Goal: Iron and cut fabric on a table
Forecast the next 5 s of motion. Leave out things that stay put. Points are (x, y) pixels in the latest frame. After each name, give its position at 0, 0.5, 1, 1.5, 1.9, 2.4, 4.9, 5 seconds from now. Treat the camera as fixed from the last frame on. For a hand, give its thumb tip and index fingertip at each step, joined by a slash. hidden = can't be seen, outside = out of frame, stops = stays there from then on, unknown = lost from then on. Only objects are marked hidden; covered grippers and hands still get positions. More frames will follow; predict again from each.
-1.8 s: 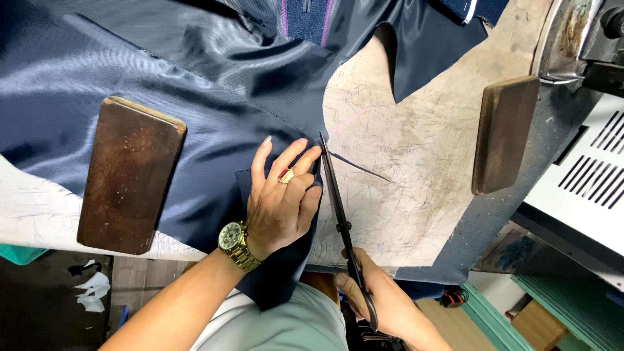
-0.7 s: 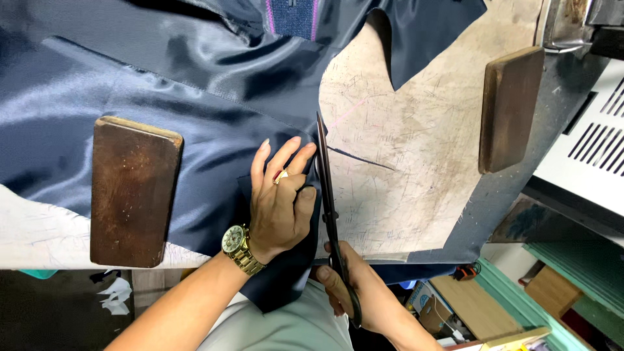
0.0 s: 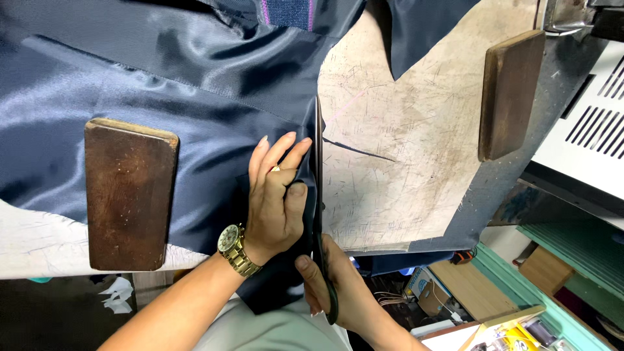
large black tailor's scissors: (319, 209) (315, 202) (310, 243) (306, 240) (307, 239) (311, 240) (455, 157) (455, 152)
navy jacket with satin lining: (219, 93) (224, 92) (195, 62) (185, 48) (183, 51) (190, 51) (194, 29) (194, 29)
left hand: (295, 185)/(300, 175) (289, 184)/(297, 175) (238, 160)/(219, 164) (222, 144)/(228, 146) (227, 145)/(228, 150) (237, 153)/(234, 161) unknown
right hand: (297, 258)/(303, 260) (286, 253)/(292, 249) (346, 300)/(296, 283) (345, 294)/(292, 288) (339, 290)/(294, 284) (330, 289)/(302, 289) (450, 199)/(462, 178) (453, 202)/(465, 180)

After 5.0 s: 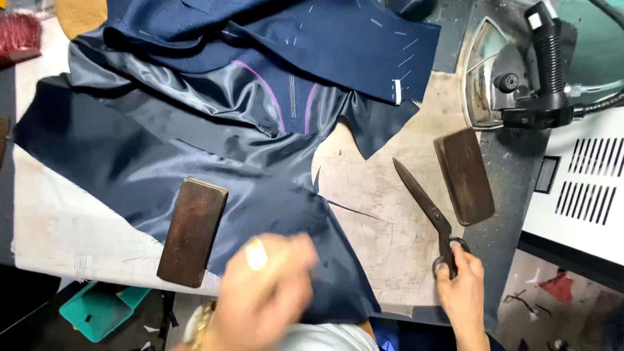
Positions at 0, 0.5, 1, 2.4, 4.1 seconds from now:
large black tailor's scissors: (438, 217) (444, 221) (444, 221) (463, 243) (464, 242)
navy jacket with satin lining: (244, 137) (248, 144) (240, 142) (255, 139) (204, 168)
dark wooden clapper block: (192, 232) (192, 232) (192, 232) (185, 220) hidden
left hand: (302, 271)/(276, 263) (281, 232)/(279, 232) (220, 266)/(228, 255) (200, 243)/(177, 226) outside
right hand: (446, 265)/(456, 245) (369, 181)/(368, 171) (334, 179)/(339, 159) (453, 271)/(453, 262) (590, 144)/(618, 140)

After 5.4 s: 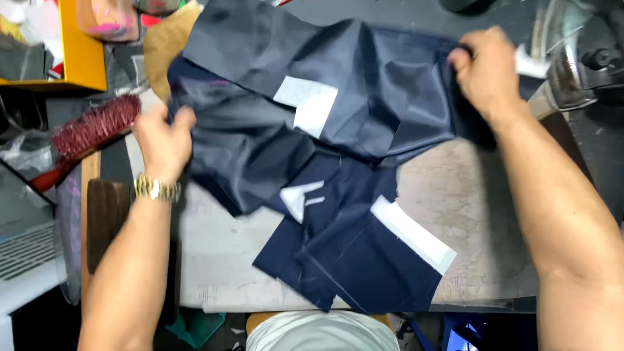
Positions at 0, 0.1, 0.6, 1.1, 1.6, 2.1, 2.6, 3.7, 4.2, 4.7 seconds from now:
navy jacket with satin lining: (327, 146) (318, 128) (324, 128) (322, 134) (333, 139) (333, 144) (335, 131) (333, 126) (333, 126) (345, 127)
steam iron with black handle: (588, 57) (588, 57) (588, 57) (588, 57) (588, 57) (588, 57) (588, 57) (588, 57) (588, 57) (583, 100)
left hand: (189, 113)/(179, 124) (155, 74)/(147, 74) (283, 239)/(264, 248) (186, 196)/(180, 195) (193, 220)/(183, 215) (200, 246)/(197, 235) (272, 188)/(268, 168) (258, 207)/(248, 199) (269, 203)/(255, 199) (239, 194)/(234, 175)
right hand: (454, 53)/(459, 52) (461, 26)/outside (431, 217)/(430, 207) (479, 191)/(486, 185) (428, 213)/(451, 195) (380, 203)/(389, 191) (296, 217)/(291, 204) (568, 123)/(575, 116) unknown

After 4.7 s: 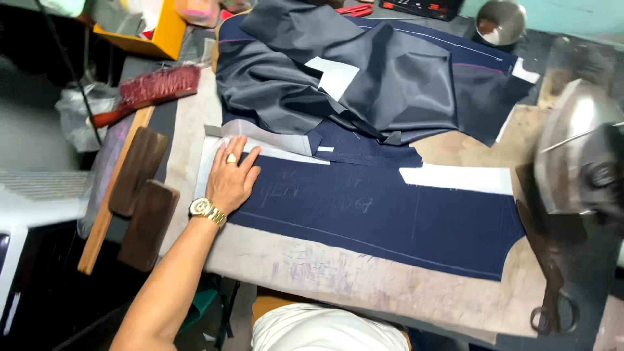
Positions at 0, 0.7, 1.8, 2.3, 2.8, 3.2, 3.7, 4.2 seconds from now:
navy jacket with satin lining: (366, 132) (346, 136) stops
steam iron with black handle: (585, 156) (297, 194) (295, 191) (288, 186) (234, 197) (202, 211) (364, 212) (353, 236)
left hand: (260, 167)/(261, 149) (229, 170)/(236, 147) (209, 168)/(221, 140) (207, 169)/(219, 140) (191, 169)/(195, 153) (108, 227)/(114, 215) (161, 227)/(145, 214) (165, 227)/(146, 212)
right hand: (577, 150)/(586, 177) (267, 192)/(295, 198) (272, 185)/(302, 198) (271, 187)/(302, 194) (213, 212)/(246, 212) (169, 228)/(201, 220) (360, 202)/(390, 215) (324, 258)/(353, 246)

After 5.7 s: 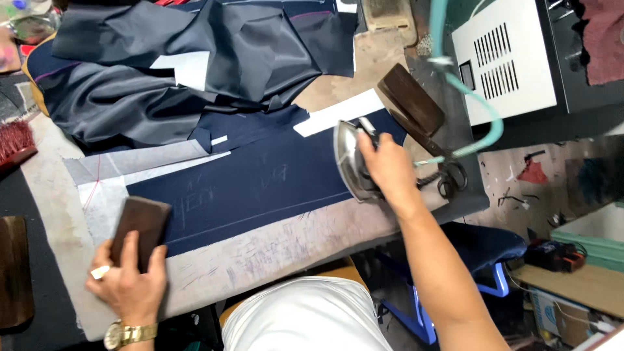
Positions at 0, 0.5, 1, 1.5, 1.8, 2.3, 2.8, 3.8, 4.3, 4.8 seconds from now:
dark wooden clapper block: (139, 234) (343, 165) (86, 299) (97, 307) (97, 307) (131, 284) (309, 168) (195, 232) (199, 227) (204, 223)
steam iron with black handle: (365, 161) (429, 62) (424, 36) (424, 36) (424, 36) (424, 36) (432, 27) (339, 176) (388, 162) (393, 122)
left hand: (164, 247)/(139, 233) (341, 186)/(333, 170) (111, 294)/(76, 302) (182, 193)/(154, 177) (154, 209)/(130, 195) (170, 282)/(134, 290) (315, 189)/(302, 173) (213, 241)/(191, 240) (214, 241)/(191, 238) (214, 239)/(194, 233)
right hand: (359, 137)/(374, 156) (417, 33)/(427, 42) (407, 103)/(406, 97) (351, 180)/(351, 164) (356, 181)/(357, 164) (418, 57)/(433, 30) (434, 23)/(443, 9) (312, 157)/(335, 158) (366, 158)/(376, 158) (366, 109)/(380, 109)

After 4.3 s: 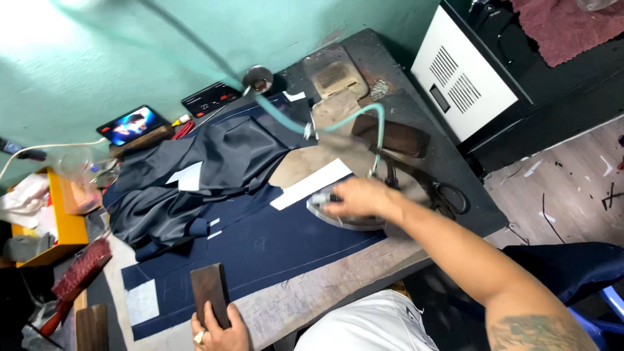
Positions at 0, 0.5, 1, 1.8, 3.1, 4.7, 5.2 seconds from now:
dark wooden clapper block: (210, 295) (213, 291) (211, 296) (210, 295) (208, 295) (288, 240) (315, 203)
steam iron with black handle: (349, 207) (350, 169) (299, 231) (356, 206) (258, 244) hidden (343, 82)
left hand: (228, 306)/(209, 306) (228, 304)/(209, 301) (230, 306)/(209, 303) (230, 304)/(210, 303) (229, 304)/(209, 305) (308, 252)/(289, 248) (327, 225)/(313, 213)
right hand: (324, 209)/(343, 204) (319, 167)/(338, 161) (280, 257)/(289, 239) (343, 206)/(362, 195) (252, 257)/(259, 236) unknown

